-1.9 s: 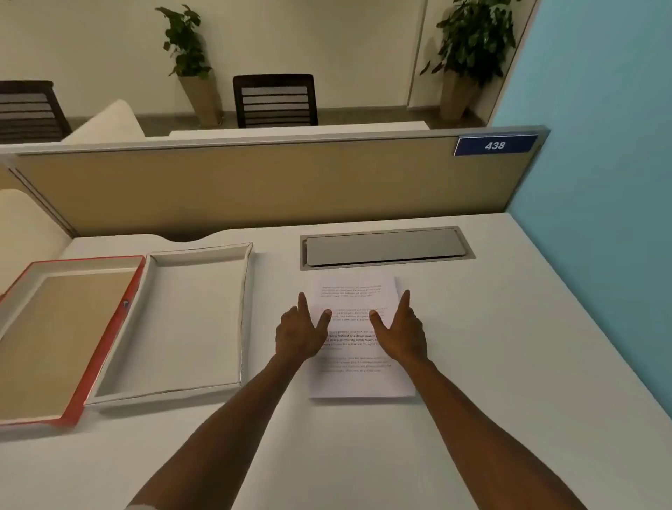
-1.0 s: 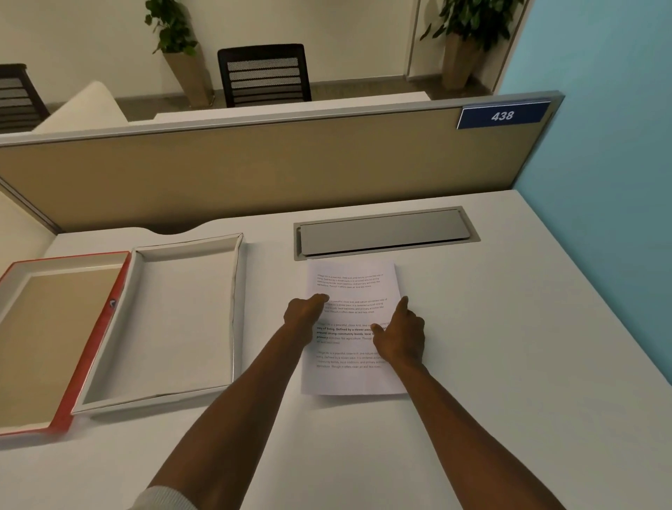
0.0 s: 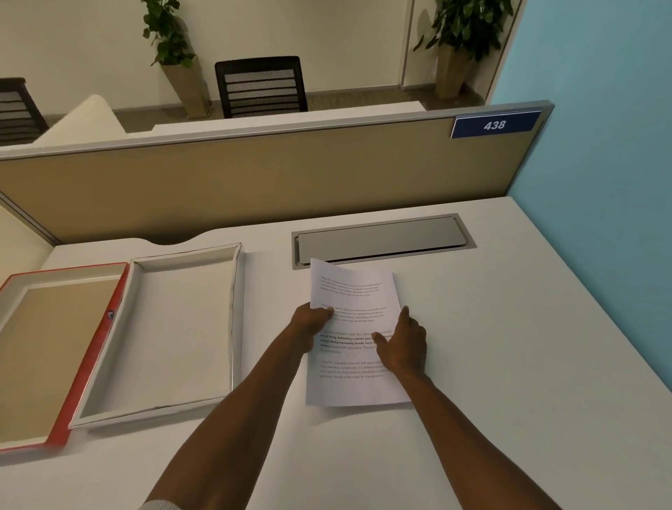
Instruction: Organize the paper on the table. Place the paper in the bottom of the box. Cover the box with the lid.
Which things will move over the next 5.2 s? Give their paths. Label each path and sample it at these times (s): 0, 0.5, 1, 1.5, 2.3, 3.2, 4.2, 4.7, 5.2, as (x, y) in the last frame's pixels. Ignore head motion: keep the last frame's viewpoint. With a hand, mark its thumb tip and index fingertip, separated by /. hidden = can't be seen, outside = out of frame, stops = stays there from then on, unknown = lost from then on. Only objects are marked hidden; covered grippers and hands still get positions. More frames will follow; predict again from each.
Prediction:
stack of printed paper: (355, 334) (357, 317) (353, 302) (352, 314) (337, 322) (112, 352) (107, 335) (92, 340) (11, 366)
left hand: (334, 308)/(331, 308) (330, 301)/(327, 291) (326, 304)/(311, 283) (322, 311)/(307, 290) (303, 321)/(298, 298) (117, 324)/(125, 316) (143, 332)/(124, 317) (146, 346)/(124, 321) outside
right hand: (372, 332)/(406, 308) (387, 290)/(391, 291) (381, 296)/(390, 282) (378, 315)/(395, 297) (381, 328)/(395, 310) (196, 320)/(217, 302) (186, 333)/(224, 302) (187, 346)/(202, 311) (98, 372)/(110, 341)

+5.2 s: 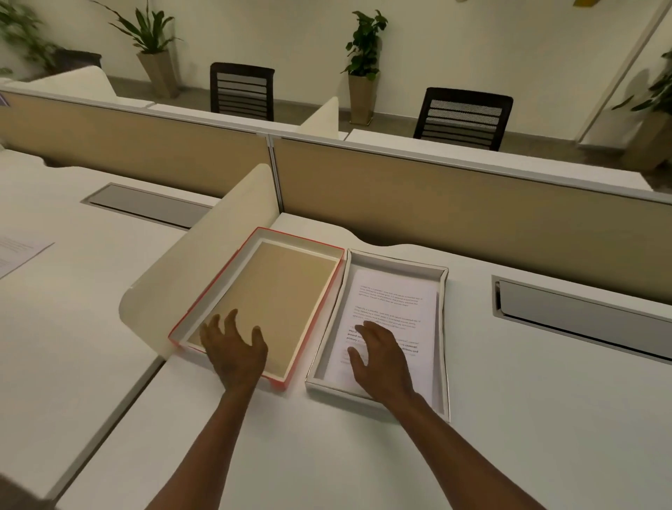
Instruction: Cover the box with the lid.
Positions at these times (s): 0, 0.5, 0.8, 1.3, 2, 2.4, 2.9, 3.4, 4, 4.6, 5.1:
orange-edged box lid: (265, 302) (269, 303) (269, 302) (271, 288) (351, 265) (371, 301) (389, 322) (386, 326) stops
left hand: (255, 331)/(230, 317) (221, 323)/(178, 319) (213, 342)/(178, 325) (220, 313)/(172, 308) (348, 351)/(327, 300) (316, 309)/(310, 316) (335, 326)/(329, 310) (327, 331)/(323, 319) (341, 310)/(335, 290) (340, 301)/(337, 280) (342, 304)/(335, 287)
right hand: (346, 347)/(354, 323) (291, 364)/(299, 332) (295, 364)/(303, 333) (298, 320)/(313, 306) (374, 264)/(378, 256) (423, 306)/(436, 307) (448, 357)/(447, 349) (442, 370)/(447, 360) (427, 334)/(446, 317) (420, 320)/(444, 308) (416, 330)/(442, 319)

